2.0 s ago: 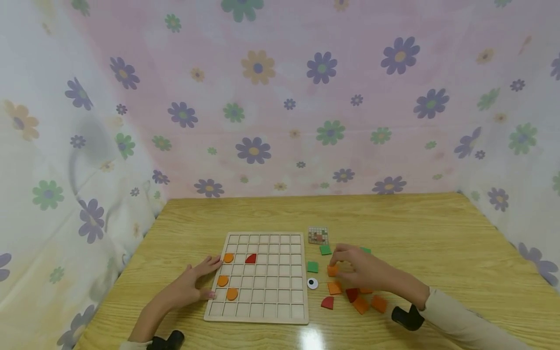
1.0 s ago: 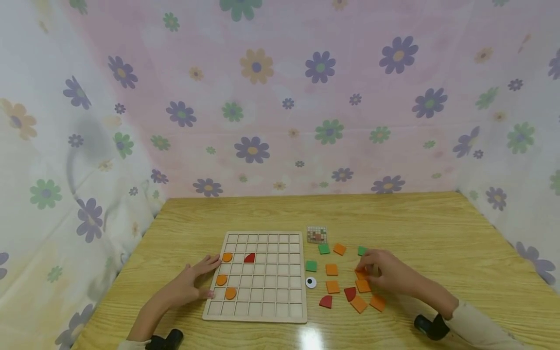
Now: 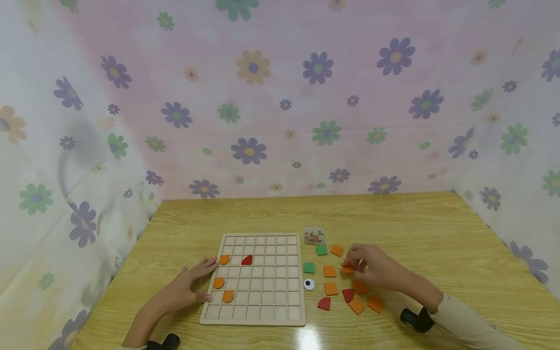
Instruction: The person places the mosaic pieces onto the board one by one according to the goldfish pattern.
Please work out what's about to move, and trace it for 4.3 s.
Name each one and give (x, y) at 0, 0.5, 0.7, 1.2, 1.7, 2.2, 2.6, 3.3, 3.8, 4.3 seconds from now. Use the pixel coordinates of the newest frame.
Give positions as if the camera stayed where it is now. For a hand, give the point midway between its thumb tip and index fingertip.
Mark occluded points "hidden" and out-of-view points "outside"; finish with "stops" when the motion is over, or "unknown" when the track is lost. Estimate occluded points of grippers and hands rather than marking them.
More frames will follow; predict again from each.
orange square tile: (347, 269) (322, 268) (314, 267) (293, 267) (277, 268) (263, 271) (253, 270) (244, 272) stops
right hand: (352, 273) (327, 270) (319, 270) (299, 269) (281, 271) (269, 273) (257, 272) (251, 274) (252, 275) (272, 278)

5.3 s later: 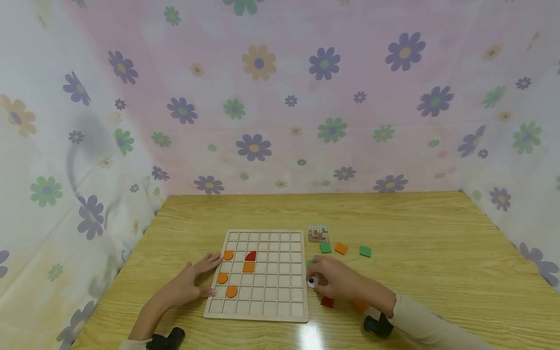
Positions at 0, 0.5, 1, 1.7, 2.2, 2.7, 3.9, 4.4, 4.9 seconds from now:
round white eye tile: (312, 282) (312, 283) (313, 282) (311, 278) (295, 276) (280, 277) (251, 278) (248, 279) (246, 279)
right hand: (314, 288) (315, 287) (315, 286) (314, 283) (297, 280) (282, 279) (253, 282) stops

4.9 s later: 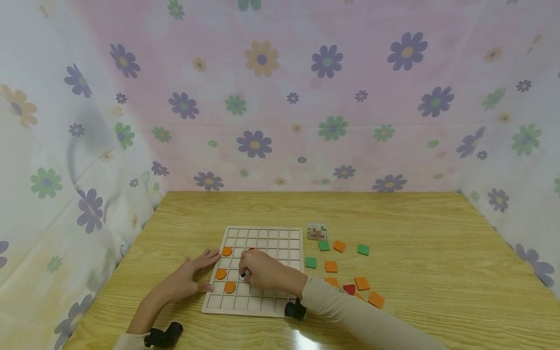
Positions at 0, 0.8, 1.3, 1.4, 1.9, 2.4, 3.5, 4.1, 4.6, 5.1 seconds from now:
red quarter-circle tile: (325, 299) (325, 299) (325, 299) (325, 299) (325, 299) (325, 299) (325, 299) (323, 299) (323, 295) (320, 288)
right hand: (248, 279) (250, 280) (257, 279) (263, 277) (294, 274) (315, 277) (326, 307) (324, 310) (323, 306) (320, 296)

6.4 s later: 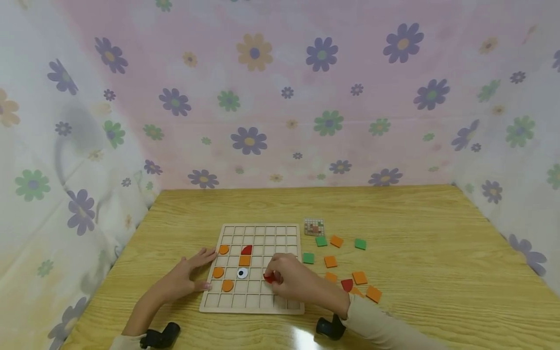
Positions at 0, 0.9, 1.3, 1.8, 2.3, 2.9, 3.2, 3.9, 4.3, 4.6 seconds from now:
red quarter-circle tile: (270, 278) (247, 284) (244, 286) stops
right hand: (274, 283) (250, 290) (249, 293) (245, 294) (247, 293) (265, 290) (282, 287) (320, 287) (340, 291) (351, 297)

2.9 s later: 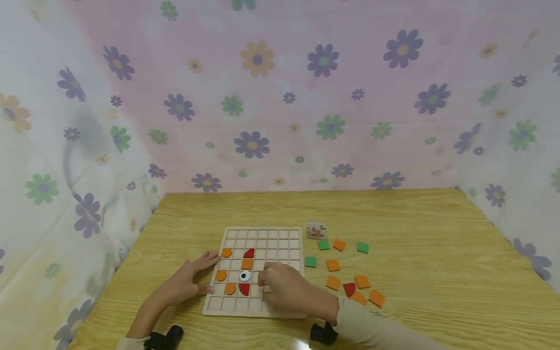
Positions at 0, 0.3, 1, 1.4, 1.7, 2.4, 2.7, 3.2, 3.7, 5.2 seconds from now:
orange square tile: (376, 297) (376, 297) (376, 297) (376, 297) (376, 297) (376, 297) (378, 300) (372, 295) (348, 290) (288, 285)
right hand: (268, 293) (285, 290) (323, 290) (342, 294) (354, 300) (377, 309) (380, 309) (377, 302) (352, 294) (294, 290)

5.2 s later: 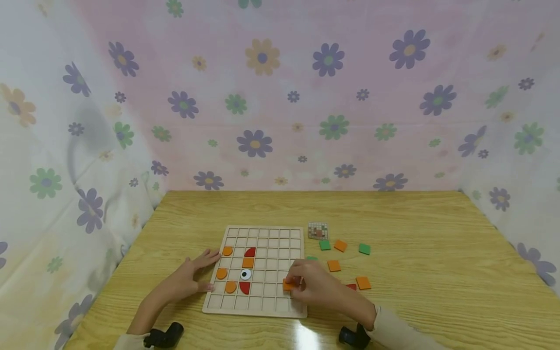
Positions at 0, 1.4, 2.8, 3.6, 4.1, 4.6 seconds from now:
orange square tile: (289, 285) (256, 289) stops
right hand: (295, 290) (259, 294) (330, 286) (372, 287) (368, 289) (370, 291)

